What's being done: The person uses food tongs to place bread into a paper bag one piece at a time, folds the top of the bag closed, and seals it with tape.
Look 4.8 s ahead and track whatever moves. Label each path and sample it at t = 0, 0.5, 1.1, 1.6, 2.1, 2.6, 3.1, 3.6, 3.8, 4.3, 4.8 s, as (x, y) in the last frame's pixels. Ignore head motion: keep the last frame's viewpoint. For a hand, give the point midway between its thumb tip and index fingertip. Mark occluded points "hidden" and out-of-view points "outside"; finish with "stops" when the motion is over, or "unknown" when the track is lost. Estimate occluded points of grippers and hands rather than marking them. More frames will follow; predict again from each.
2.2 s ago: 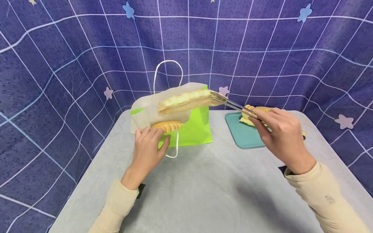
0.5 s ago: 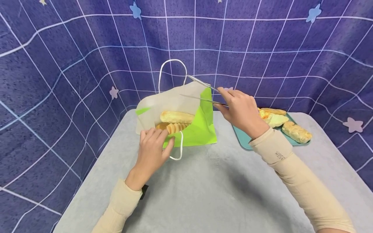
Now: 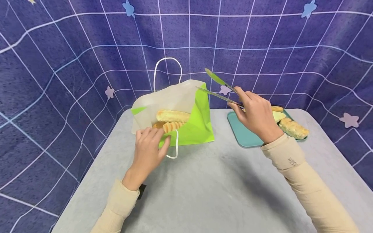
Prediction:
metal food tongs: (228, 94) (243, 99) (275, 112) (301, 124) (316, 133) (319, 138) (316, 138) (315, 138) (317, 136) (318, 131) (297, 121)
lumpy golden bread roll: (294, 129) (294, 129) (294, 129) (294, 129) (294, 129) (294, 129) (294, 129) (296, 129) (298, 127) (297, 118) (272, 106)
right hand: (227, 97) (242, 102) (275, 114) (300, 127) (313, 140) (317, 144) (312, 145) (314, 144) (317, 143) (319, 136) (297, 128)

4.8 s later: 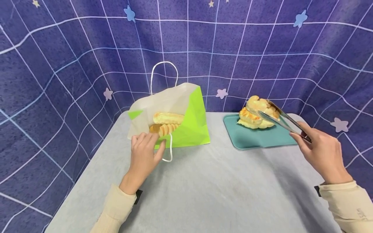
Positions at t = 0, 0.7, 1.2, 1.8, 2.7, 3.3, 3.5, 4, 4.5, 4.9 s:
metal food tongs: (289, 124) (244, 109) (208, 103) (197, 102) (200, 103) (205, 104) (210, 104) (232, 105) (249, 111) (263, 118)
lumpy golden bread roll: (262, 107) (216, 94) (177, 90) (171, 93) (172, 94) hidden hidden hidden hidden hidden
right hand: (289, 131) (245, 115) (209, 108) (198, 107) (199, 106) (204, 108) (210, 109) (230, 108) (249, 114) (260, 123)

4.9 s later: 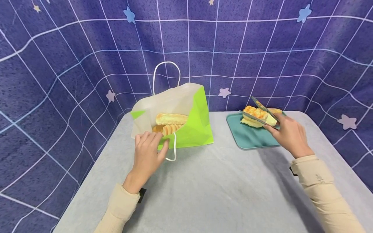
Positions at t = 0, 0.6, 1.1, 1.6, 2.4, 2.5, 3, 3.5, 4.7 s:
metal food tongs: (267, 117) (276, 122) (274, 124) (274, 125) (279, 124) (279, 123) (271, 116) (259, 112) (212, 110)
orange-topped braided bread roll: (255, 114) (255, 114) (255, 114) (256, 114) (259, 110) (259, 109) (250, 101) (233, 96) (180, 97)
right hand: (264, 122) (275, 130) (273, 128) (271, 127) (276, 127) (277, 126) (269, 121) (258, 118) (215, 117)

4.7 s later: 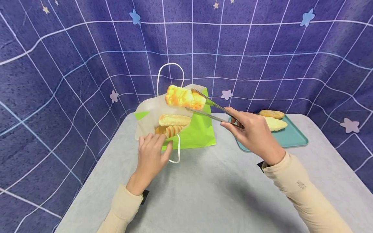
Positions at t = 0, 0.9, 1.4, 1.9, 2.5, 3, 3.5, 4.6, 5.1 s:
metal food tongs: (217, 111) (209, 117) (214, 118) (224, 117) (254, 122) (271, 136) (276, 141) (274, 133) (275, 136)
orange-topped braided bread roll: (185, 98) (175, 121) stops
pale yellow croissant: (273, 124) (273, 124) (273, 124) (273, 124) (273, 124) (273, 124) (273, 124) (265, 119) (266, 119)
right hand: (219, 118) (209, 120) (214, 122) (225, 123) (255, 132) (271, 142) (276, 144) (273, 141) (277, 144)

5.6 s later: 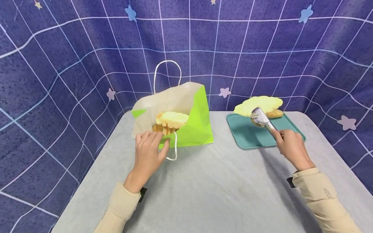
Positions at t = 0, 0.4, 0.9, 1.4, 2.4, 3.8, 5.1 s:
metal food tongs: (270, 127) (261, 118) (239, 105) (220, 95) (204, 94) (270, 110) (283, 120)
pale yellow croissant: (258, 106) (248, 92) (224, 76) (200, 71) (173, 91) (170, 106) (170, 106)
small golden oval bread: (274, 114) (274, 114) (274, 114) (274, 114) (274, 114) (274, 114) (266, 112)
right hand: (272, 137) (265, 130) (245, 120) (228, 112) (210, 104) (271, 113) (283, 125)

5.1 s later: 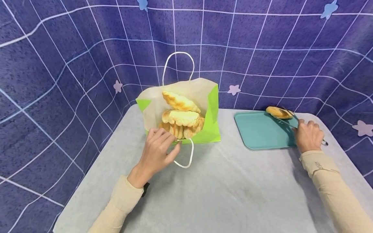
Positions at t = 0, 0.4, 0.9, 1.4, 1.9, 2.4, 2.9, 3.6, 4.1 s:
metal food tongs: (294, 122) (296, 122) (297, 123) (289, 112) (273, 101) (250, 102) (216, 121) (226, 118) (257, 117)
small golden oval bread: (279, 113) (281, 111) (280, 110) (271, 96) (247, 80) (219, 80) (176, 105) (160, 125) (160, 125)
right hand: (295, 126) (293, 127) (295, 128) (290, 121) (274, 109) (254, 110) (220, 125) (228, 122) (257, 124)

